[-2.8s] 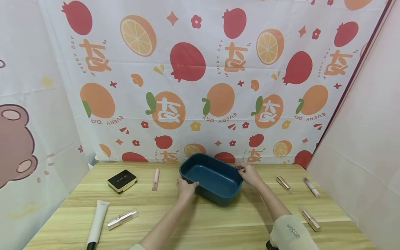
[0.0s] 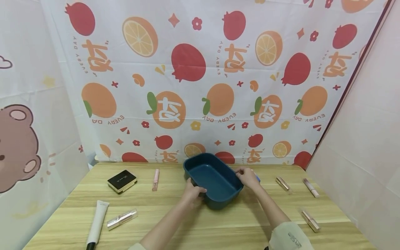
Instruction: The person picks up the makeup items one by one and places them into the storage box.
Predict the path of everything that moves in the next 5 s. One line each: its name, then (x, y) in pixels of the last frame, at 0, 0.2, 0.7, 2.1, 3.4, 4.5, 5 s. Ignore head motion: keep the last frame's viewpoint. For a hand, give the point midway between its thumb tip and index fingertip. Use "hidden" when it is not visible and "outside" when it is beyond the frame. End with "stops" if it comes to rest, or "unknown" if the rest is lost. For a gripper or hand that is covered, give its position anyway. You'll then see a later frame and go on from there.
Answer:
left hand: (187, 186) (189, 188) (190, 188) (188, 188) (181, 183) (177, 182) (175, 182)
right hand: (226, 174) (225, 174) (224, 173) (223, 174) (221, 178) (218, 179) (216, 178)

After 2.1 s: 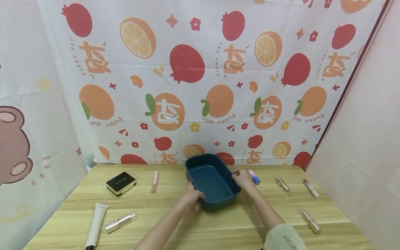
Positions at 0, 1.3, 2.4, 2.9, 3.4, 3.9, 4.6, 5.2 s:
dark teal storage box: (212, 181) (211, 180) (208, 180) (207, 180) (203, 179) stops
left hand: (188, 190) (181, 186) (176, 185) (174, 185) (171, 185) stops
right hand: (222, 176) (221, 180) (217, 180) (215, 180) (213, 179) (211, 179) (208, 171) (206, 170)

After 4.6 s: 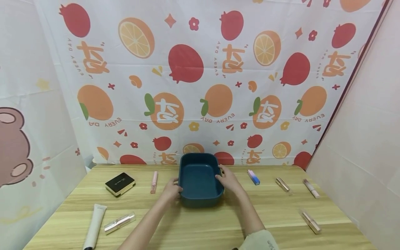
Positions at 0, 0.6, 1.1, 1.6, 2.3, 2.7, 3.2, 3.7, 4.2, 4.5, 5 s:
left hand: (168, 185) (169, 184) (164, 178) (149, 178) (141, 188) (140, 190) (141, 188) stops

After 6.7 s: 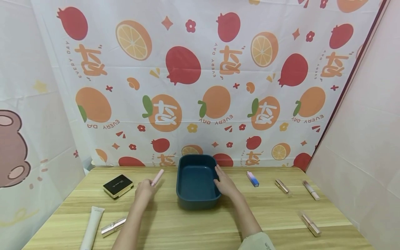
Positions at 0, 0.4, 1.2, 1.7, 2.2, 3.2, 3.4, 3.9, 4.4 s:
pink lip gloss tube: (156, 178) (158, 177) (161, 175) (164, 173) (169, 173) (177, 172) (179, 172) (185, 172) (189, 172)
left hand: (141, 188) (142, 186) (143, 183) (147, 181) (151, 180) (160, 179) (161, 179) (166, 178) (170, 178)

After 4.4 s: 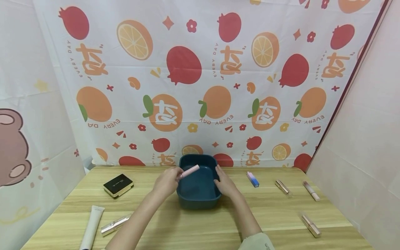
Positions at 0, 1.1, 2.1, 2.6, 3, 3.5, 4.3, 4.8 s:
pink lip gloss tube: (189, 172) (198, 178) (200, 189) (200, 194) (201, 199) hidden hidden hidden
left hand: (170, 178) (179, 182) (182, 192) (184, 195) (183, 194) (183, 190) (177, 187) (176, 186)

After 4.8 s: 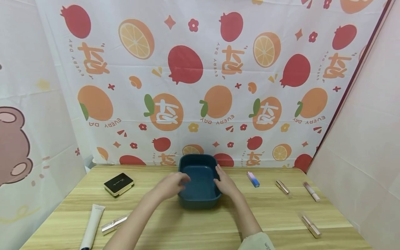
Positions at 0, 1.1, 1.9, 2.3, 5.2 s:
left hand: (176, 186) (162, 187) (154, 193) (144, 196) unknown

